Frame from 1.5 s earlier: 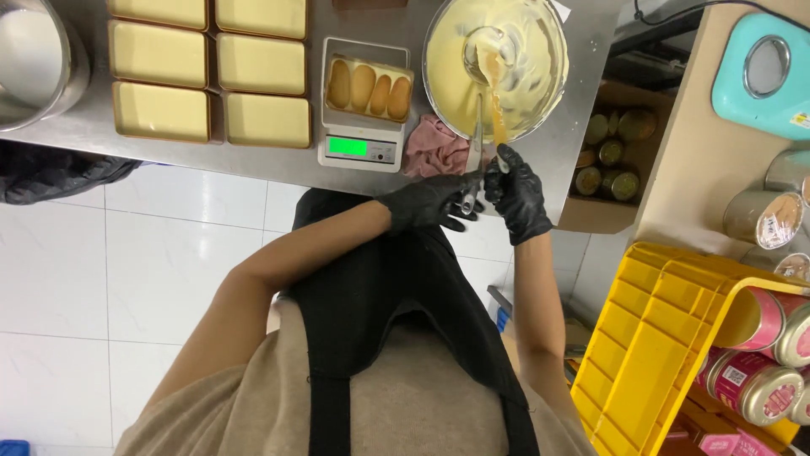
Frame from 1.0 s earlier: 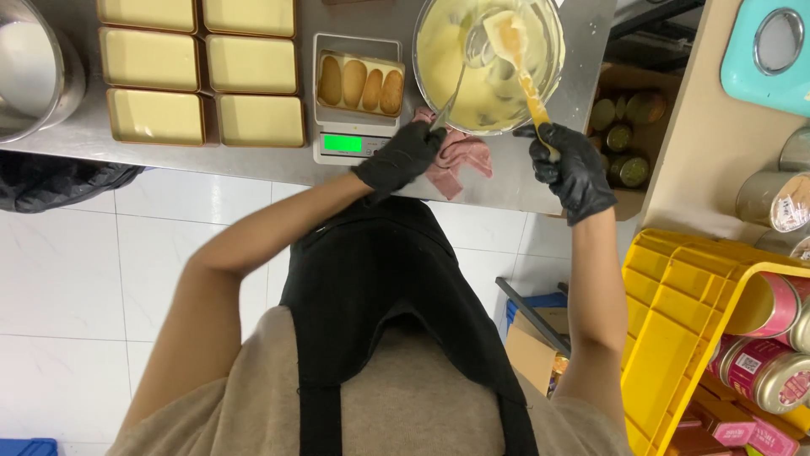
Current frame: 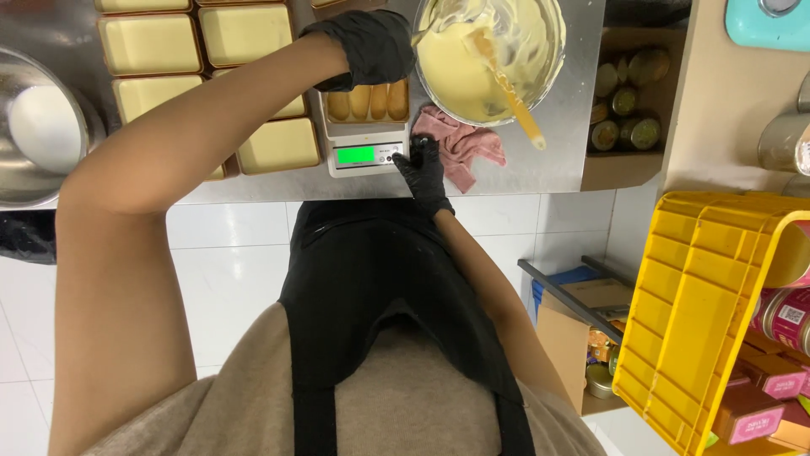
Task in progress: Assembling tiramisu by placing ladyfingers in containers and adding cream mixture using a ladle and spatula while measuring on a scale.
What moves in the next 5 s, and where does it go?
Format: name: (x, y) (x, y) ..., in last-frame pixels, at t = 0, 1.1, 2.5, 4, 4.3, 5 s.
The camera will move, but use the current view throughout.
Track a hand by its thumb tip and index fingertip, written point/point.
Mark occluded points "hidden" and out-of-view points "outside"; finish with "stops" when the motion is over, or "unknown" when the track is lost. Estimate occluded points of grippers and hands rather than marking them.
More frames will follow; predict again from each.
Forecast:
steel ladle: (424, 32) (434, 43) (429, 63) (356, 85) (301, 106) (299, 114)
spatula with yellow handle: (506, 86) (491, 70) (583, 87) (554, 63) (444, 80) (389, 75)
left hand: (398, 62)/(394, 56) (386, 98)/(390, 71) (395, 119)/(383, 122) (251, 147)/(281, 184) (223, 200)/(241, 217) (244, 215)/(239, 210)
right hand: (396, 156)/(414, 140) (511, 124)/(516, 83) (615, 161)/(614, 146) (571, 149)/(556, 122) (506, 142)/(497, 111) (470, 125)/(442, 71)

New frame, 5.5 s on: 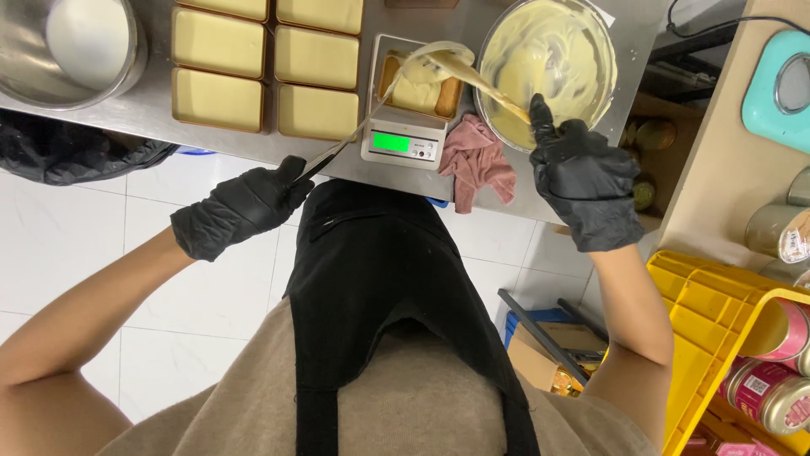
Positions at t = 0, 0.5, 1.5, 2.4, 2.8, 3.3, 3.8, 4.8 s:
steel ladle: (378, 104) (387, 104) (386, 103) (495, 70) (503, 75) (518, 102) (459, 41) (345, 83)
spatula with yellow handle: (487, 89) (472, 102) (461, 108) (465, 135) (472, 158) (480, 155) (508, 148) (450, 92)
left hand: (305, 190)/(296, 170) (306, 187)/(297, 158) (303, 197)/(297, 167) (416, 119)/(410, 90) (447, 106)/(454, 100) (478, 83)/(463, 114) (357, 62)/(358, 99) (274, 180)/(272, 170)
right hand: (543, 152)/(535, 102) (532, 158)/(519, 109) (523, 176)/(516, 130) (495, 201)/(495, 170) (494, 218)/(498, 189) (503, 220)/(508, 192) (547, 220)/(550, 192) (533, 153)/(509, 108)

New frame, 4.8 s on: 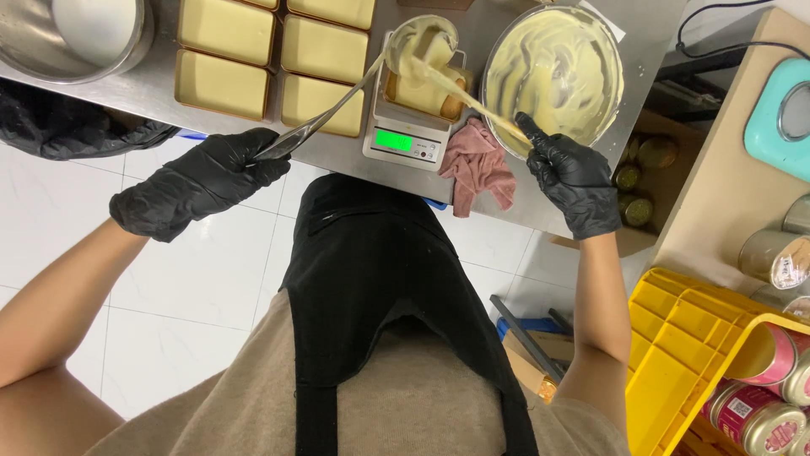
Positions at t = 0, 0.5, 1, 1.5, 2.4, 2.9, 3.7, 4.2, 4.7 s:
steel ladle: (364, 80) (375, 88) (376, 90) (370, 80) (498, 118) (539, 133) stops
spatula with yellow handle: (466, 98) (477, 103) (492, 90) (500, 105) (581, 156) (563, 128) stops
rectangular gold tiramisu container: (424, 91) (424, 91) (424, 91) (424, 91) (424, 91) (424, 91) (439, 101) (440, 99) (473, 110)
left hand: (286, 170)/(284, 160) (294, 174)/(296, 161) (299, 175)/(305, 165) (288, 163)/(303, 160) (476, 173)/(473, 165) (449, 155)/(469, 73) (399, 104)/(487, 60) (391, 120)/(454, 53) (454, 156)/(429, 62)
right hand: (542, 163)/(523, 117) (541, 161)/(527, 125) (550, 161)/(544, 113) (563, 177)/(551, 132) (592, 222)/(598, 195) (602, 216)/(598, 197) (467, 168)/(480, 173) (468, 171)/(483, 166) (511, 168)/(518, 145)

